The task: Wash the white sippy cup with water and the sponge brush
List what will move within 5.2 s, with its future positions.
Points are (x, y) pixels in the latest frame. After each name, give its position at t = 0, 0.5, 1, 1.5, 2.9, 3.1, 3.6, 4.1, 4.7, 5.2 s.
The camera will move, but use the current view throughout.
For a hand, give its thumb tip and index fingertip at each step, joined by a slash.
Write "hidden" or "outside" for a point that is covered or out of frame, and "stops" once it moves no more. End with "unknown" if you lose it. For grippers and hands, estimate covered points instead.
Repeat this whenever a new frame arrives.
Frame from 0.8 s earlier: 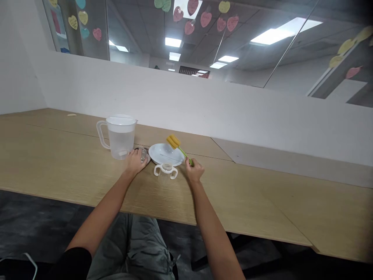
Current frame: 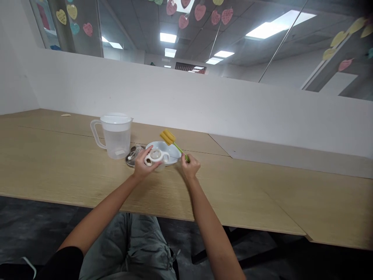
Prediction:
yellow sponge brush with green handle: (174, 145) (161, 151) (162, 155) (162, 155) (170, 155) (173, 155) (186, 153) (185, 162) stops
sippy cup with white handles: (156, 157) (138, 147) (141, 147) (143, 147) (146, 148) (147, 148) (142, 146) (154, 155) (169, 174) (166, 170)
left hand: (162, 161)/(153, 146) (145, 148)/(139, 138) (145, 150)/(145, 141) (146, 152)/(151, 143) (152, 151)/(158, 145) (152, 150)/(158, 144) (149, 150)/(155, 145) (160, 159)/(155, 147) (174, 182)/(173, 167) (170, 175)/(167, 162)
right hand: (183, 154)/(184, 162) (173, 157)/(175, 163) (170, 160)/(175, 165) (170, 158)/(176, 165) (187, 154)/(185, 162) (194, 155)/(189, 160) (191, 160)/(191, 163) (183, 162)/(183, 165) stops

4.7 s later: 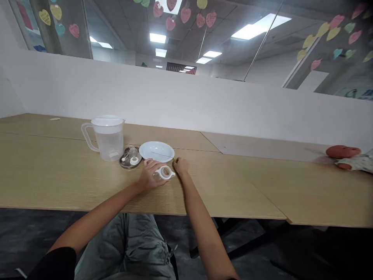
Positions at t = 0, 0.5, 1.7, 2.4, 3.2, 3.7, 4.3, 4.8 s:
sippy cup with white handles: (163, 173) (160, 169) (157, 168) stops
clear sippy cup straw: (125, 157) (125, 157) hidden (136, 140) (138, 147) (148, 156) (149, 154) (145, 154)
left hand: (168, 180)/(166, 166) (164, 174)/(161, 161) (138, 155)/(132, 163) (134, 150)/(137, 145) (146, 154)/(148, 155) stops
right hand: (175, 162)/(176, 163) (176, 160)/(177, 161) (171, 154)/(174, 159) (171, 154)/(173, 160) (170, 154)/(172, 159) (170, 154)/(171, 160) (170, 153)/(171, 158) (176, 150)/(174, 149)

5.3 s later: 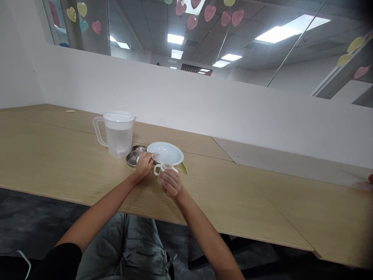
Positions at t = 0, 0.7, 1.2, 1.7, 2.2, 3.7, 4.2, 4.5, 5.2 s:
clear sippy cup straw: (154, 156) (156, 158) (157, 158) (156, 157) (156, 157) (154, 155) (154, 155) (158, 155) (164, 136)
thin wire straw brush: (160, 166) (158, 164) hidden hidden hidden (169, 162) (173, 155) stops
left hand: (153, 157)/(156, 160) (157, 158)/(161, 157) (159, 161)/(163, 159) (158, 159)/(162, 157) (157, 157)/(161, 155) (154, 156)/(158, 156) (158, 154)/(157, 153) (157, 155)/(158, 156) (163, 138)/(164, 137)
right hand: (161, 182)/(160, 187) (156, 174)/(154, 176) (155, 169)/(150, 167) (154, 166)/(150, 164) (158, 163)/(155, 161) (178, 172)/(176, 170) (186, 151)/(183, 154) (188, 151)/(185, 154) (186, 154)/(184, 156)

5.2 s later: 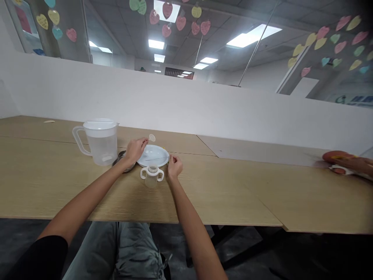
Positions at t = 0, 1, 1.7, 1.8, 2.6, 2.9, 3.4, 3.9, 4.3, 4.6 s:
clear sippy cup straw: (150, 139) (154, 149) (154, 164) (154, 166) (151, 177) stops
thin wire straw brush: (161, 158) (162, 158) (162, 158) (163, 158) (157, 159) (154, 160) (155, 160) (148, 159) stops
left hand: (147, 142)/(149, 141) (153, 150)/(156, 152) (156, 157)/(158, 158) (156, 160)/(158, 161) (132, 156)/(131, 152) (128, 158)/(130, 155) (130, 162)/(128, 161) (129, 162)/(128, 161) (127, 161)/(126, 160) (126, 159)/(126, 159)
right hand: (172, 155)/(170, 157) (172, 155)/(170, 158) (171, 156)/(170, 159) (171, 156)/(170, 159) (171, 156)/(170, 159) (174, 156)/(173, 158) (172, 157)/(171, 159) (175, 155)/(176, 155) (162, 165)/(159, 167) (154, 167)/(152, 169)

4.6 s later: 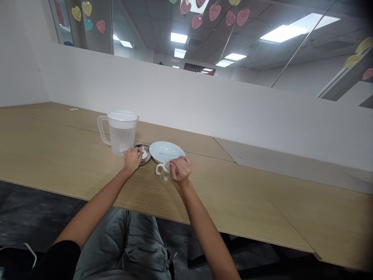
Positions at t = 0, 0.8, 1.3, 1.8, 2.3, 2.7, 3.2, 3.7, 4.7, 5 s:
white screw lid with spout: (143, 155) (168, 168) (164, 166) (181, 165) (175, 155) (168, 161) (164, 161) (163, 162) (166, 159) (166, 159)
left hand: (142, 152)/(141, 152) (160, 165)/(162, 162) (157, 157)/(158, 159) (156, 160)/(159, 150) (159, 159)/(162, 155) (169, 175)/(166, 157) (167, 173)/(164, 159) (165, 172)/(164, 161) (164, 171)/(163, 154) (164, 171)/(163, 154)
right hand: (172, 164)/(169, 165) (159, 172)/(165, 161) (155, 172)/(161, 161) (170, 163)/(181, 160) (176, 155)/(182, 147) (169, 161)/(171, 153) (169, 162)/(171, 154) (169, 165)/(168, 166) (164, 160)/(170, 149) (163, 162)/(169, 152)

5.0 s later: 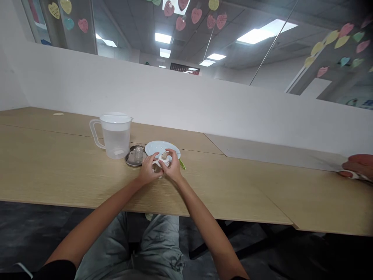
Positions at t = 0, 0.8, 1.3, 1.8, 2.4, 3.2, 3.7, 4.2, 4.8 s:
clear dome cap: (138, 154) (139, 154) (141, 155) (151, 154) (163, 153) stops
left hand: (161, 170)/(159, 154) (142, 153)/(141, 148) (144, 155)/(141, 151) (150, 161)/(149, 158) (158, 161)/(157, 147) (159, 162)/(160, 153) stops
right hand: (160, 161)/(165, 151) (156, 162)/(162, 152) (155, 162)/(162, 152) (156, 167)/(167, 151) (162, 159)/(167, 152) (162, 162)/(163, 158) stops

